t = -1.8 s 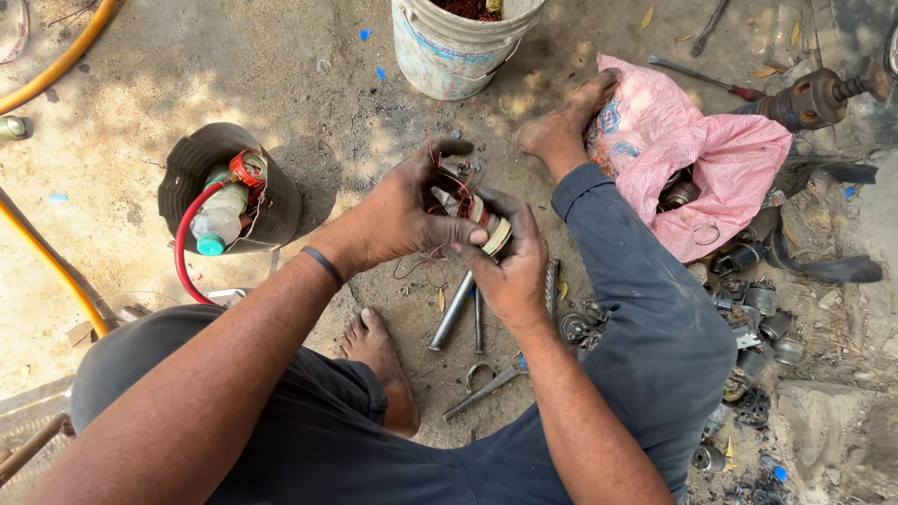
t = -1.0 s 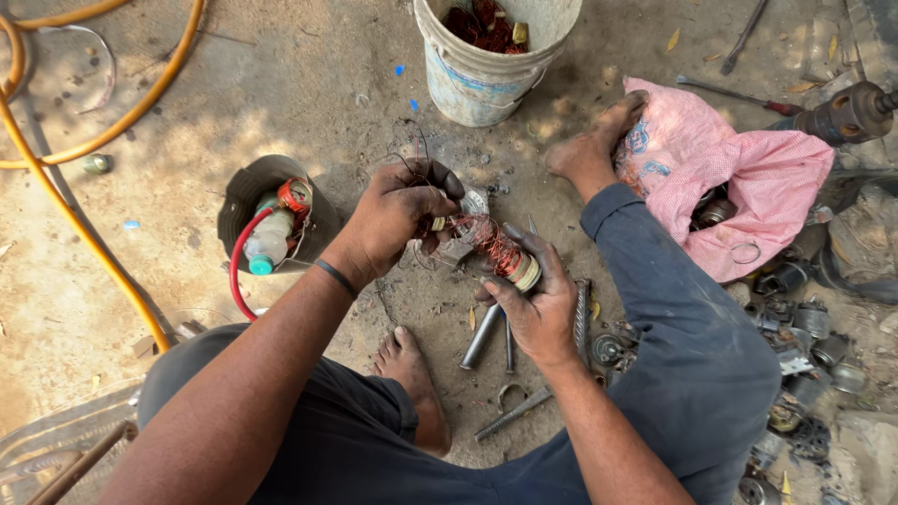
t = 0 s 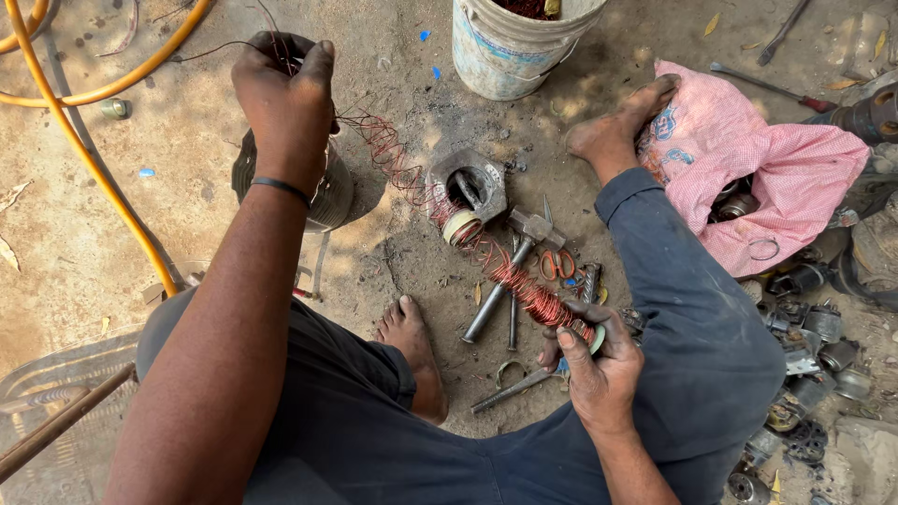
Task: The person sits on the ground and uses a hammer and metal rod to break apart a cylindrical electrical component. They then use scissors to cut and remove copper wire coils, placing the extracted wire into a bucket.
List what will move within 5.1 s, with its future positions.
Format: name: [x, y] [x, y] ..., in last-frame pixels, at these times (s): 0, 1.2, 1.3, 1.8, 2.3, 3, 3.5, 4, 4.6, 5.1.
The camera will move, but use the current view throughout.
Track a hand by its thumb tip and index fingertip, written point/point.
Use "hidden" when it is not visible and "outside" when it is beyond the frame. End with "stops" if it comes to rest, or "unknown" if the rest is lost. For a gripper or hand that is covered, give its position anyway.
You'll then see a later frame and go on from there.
copper wire coil: [480, 250] hidden hidden [429, 121] [492, 182] [412, 216] [419, 185] [412, 227] [505, 267] [516, 261]
pale plastic bobbin: [592, 337] [693, 347] [692, 343] [774, 220] hidden hidden hidden hidden hidden hidden
green tape strip: hidden hidden hidden [452, 144] [501, 203] [393, 174] [438, 219] [446, 252] [539, 249] [538, 243]
left hand: [318, 54]/[312, 55] [417, 122]/[403, 127] [418, 108]/[404, 113] [362, 15]/[339, 21] [483, 107]/[470, 56] outside outside/[334, 24] [292, 7]/[284, 21] [459, 148]/[478, 114] [519, 219]/[509, 202]
right hand: [567, 335]/[573, 310] [659, 343]/[683, 317] [663, 336]/[683, 317] [783, 232]/[842, 216] [470, 216]/[485, 187] [513, 330]/[506, 334] [468, 303]/[486, 230] [429, 266]/[430, 234] [519, 231]/[525, 232] [558, 242]/[550, 234]

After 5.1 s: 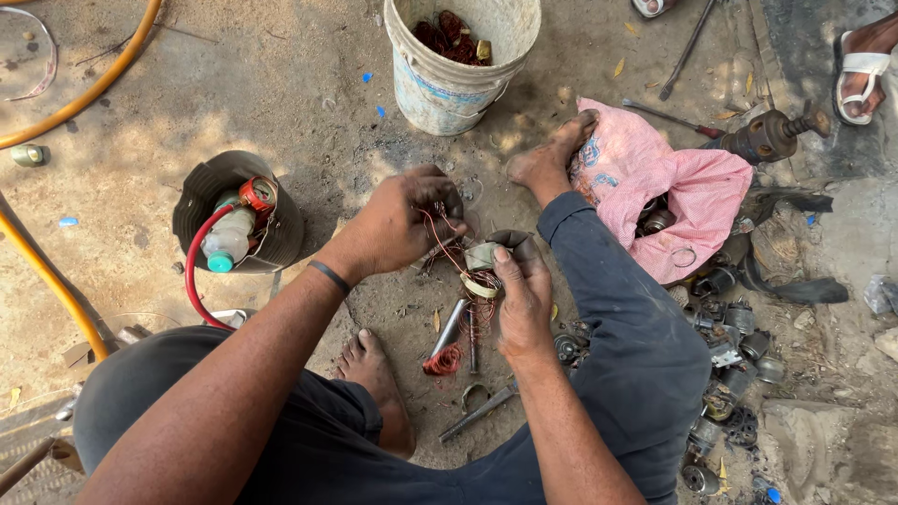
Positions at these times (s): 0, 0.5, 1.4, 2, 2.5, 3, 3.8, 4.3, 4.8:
copper wire coil: [463, 274] [419, 260] [435, 248] [412, 274] [423, 224] [408, 216] [436, 231] [441, 249] [433, 239]
orange-handled scissors: [505, 275] [505, 275] [505, 275] [505, 275] [489, 278] [509, 285] [484, 288] [496, 306] [496, 305]
green tape strip: [481, 255] [455, 279] [462, 264] [390, 223] [411, 186] [374, 163] [426, 195] [433, 215] [423, 199]
left hand: [463, 234]/[452, 220] [347, 121]/[327, 112] [403, 227]/[427, 129] [414, 240]/[404, 215] [417, 192]/[414, 180] [403, 178]/[378, 155] [423, 196]/[445, 185] [421, 224]/[437, 193] [417, 193]/[435, 183]
right hand: [499, 252]/[492, 247] [446, 302]/[469, 302] [466, 259]/[470, 249] [508, 247]/[522, 243] [496, 293]/[511, 275] [503, 288]/[503, 289] [459, 332]/[483, 289] [501, 336]/[469, 308] [479, 343]/[478, 299]

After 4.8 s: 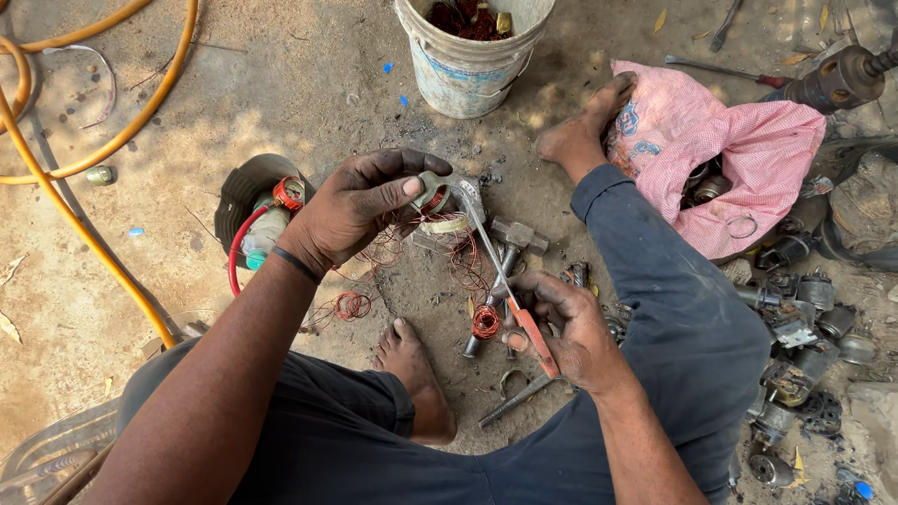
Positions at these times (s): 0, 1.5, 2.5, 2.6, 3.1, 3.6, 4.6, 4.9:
copper wire coil: [442, 231] [446, 237] [479, 211] [476, 204] [461, 238] [436, 231] [466, 302] [463, 286]
orange-handled scissors: [511, 299] [502, 293] [487, 291] [490, 289] [499, 301] [510, 284] [486, 290] [486, 290]
green tape strip: [428, 189] [438, 192] [444, 178] [447, 178] [458, 180] [445, 179] [482, 268] [478, 255]
left hand: [418, 184]/[442, 170] [428, 191]/[446, 181] [447, 198]/[422, 178] [448, 199]/[448, 193] [446, 200]/[444, 202] [440, 200]/[436, 195] [468, 262]/[475, 272] [472, 252]/[476, 257]
right hand: [500, 338]/[498, 291] [495, 312]/[488, 288] [477, 311]/[474, 286] [482, 307]/[476, 283] [480, 328]/[486, 286] [510, 315]/[532, 277] [499, 271]/[499, 263] [497, 259]/[501, 247]

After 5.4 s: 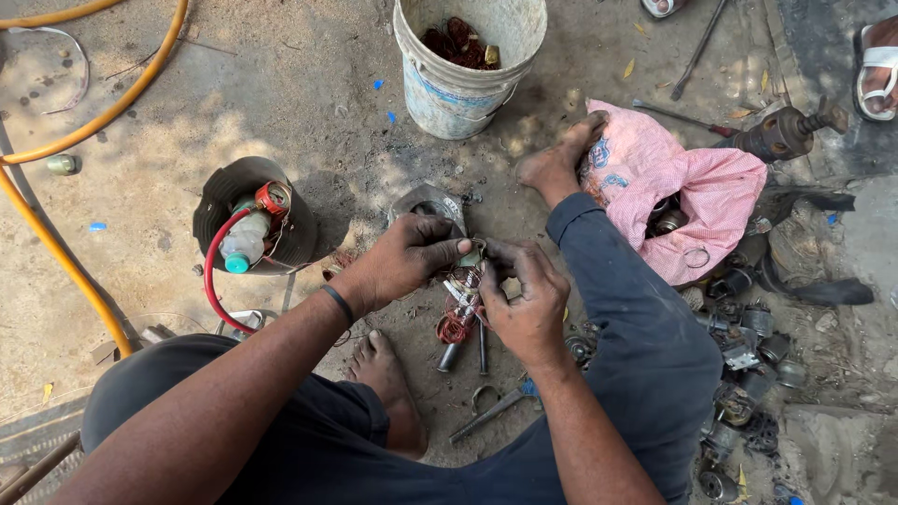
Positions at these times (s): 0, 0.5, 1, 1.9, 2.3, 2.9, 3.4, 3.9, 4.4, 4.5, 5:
copper wire coil: [457, 302] [448, 298] [451, 307] [485, 310] [490, 312] [468, 275] [432, 271] [436, 262] [459, 302] [453, 296] [479, 294]
green tape strip: [471, 255] [477, 267] [477, 255] [490, 271] [488, 255] [490, 311] [492, 356] stops
left hand: [467, 246]/[455, 264] [473, 266]/[468, 256] [475, 267]/[467, 256] [470, 304]/[469, 268] [474, 283]/[454, 272] [454, 294]/[447, 294] [441, 243]/[438, 248] [436, 210]/[437, 218] [446, 278]/[440, 264] [447, 267]/[439, 258] [436, 341]/[446, 284]
right hand: [486, 265]/[492, 245] [484, 271]/[496, 270] [486, 262]/[485, 253] [518, 271]/[524, 282] [524, 248]/[529, 254] [627, 233]/[624, 239] [499, 287]/[505, 277] [441, 289]/[435, 261] [462, 278]/[456, 288] [465, 274]/[459, 287] [550, 254]/[528, 285]

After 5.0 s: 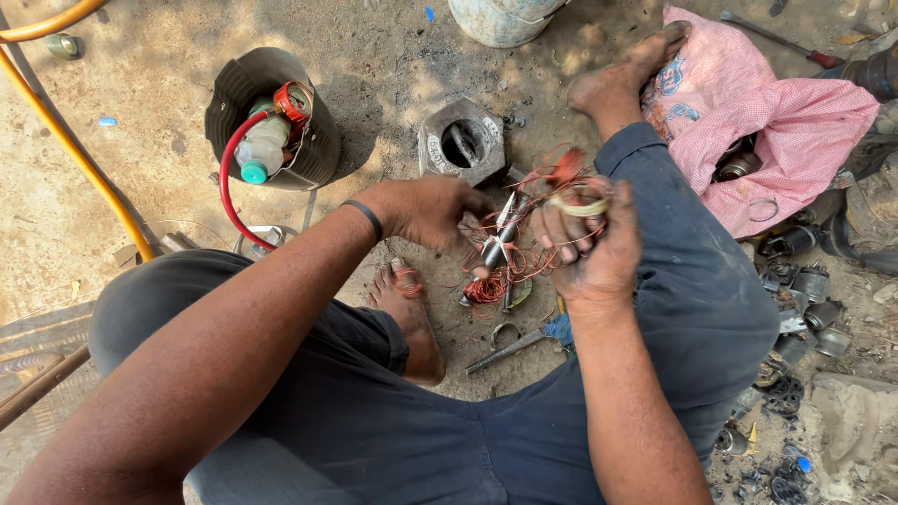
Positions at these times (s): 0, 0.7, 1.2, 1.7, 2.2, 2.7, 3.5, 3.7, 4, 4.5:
copper wire coil: [533, 231] [534, 197] [470, 209] [400, 87] [469, 123] [490, 156] [384, 10] [450, 73] [507, 207] [488, 127]
left hand: [480, 278]/[493, 217] [490, 156]/[474, 179] [490, 169]/[472, 162] [403, 35]/[384, 51] [472, 72]/[452, 90] [516, 173]/[494, 130] [414, 16]/outside [447, 96]/[440, 43] [517, 194]/[512, 165] [462, 118]/[474, 81]
right hand: [630, 192]/[594, 227] [640, 180]/[661, 170] [461, 230]/[483, 193] [474, 226]/[481, 257] [436, 198]/[472, 134] [439, 216]/[456, 208] [470, 233]/[480, 255] [523, 188]/[528, 211] [689, 133]/[609, 162] [530, 231]/[561, 165]

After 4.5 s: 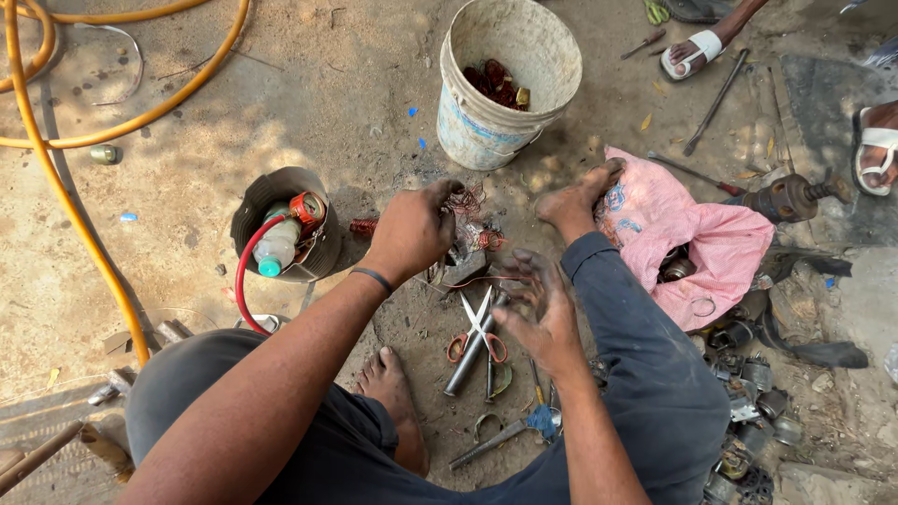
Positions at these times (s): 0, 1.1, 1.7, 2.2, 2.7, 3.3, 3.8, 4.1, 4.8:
copper wire coil: [466, 222] [602, 223] [601, 222] [600, 221] [569, 197] [551, 187] [557, 220] [546, 240] [527, 192]
left hand: [445, 214]/[455, 187] [616, 231]/[630, 181] [582, 230]/[604, 192] [575, 217]/[568, 186] [584, 222]/[586, 174] [566, 153]/[559, 141] [586, 201]/[583, 182] [589, 194]/[603, 177] [540, 97]/[519, 132]
right hand: [502, 304]/[524, 253] [536, 249]/[569, 182] [561, 246]/[575, 238] [588, 237]/[597, 212] [574, 184]/[576, 176] [552, 189]/[570, 148] [543, 224]/[543, 206] [543, 232]/[524, 218] [486, 194]/[495, 182]

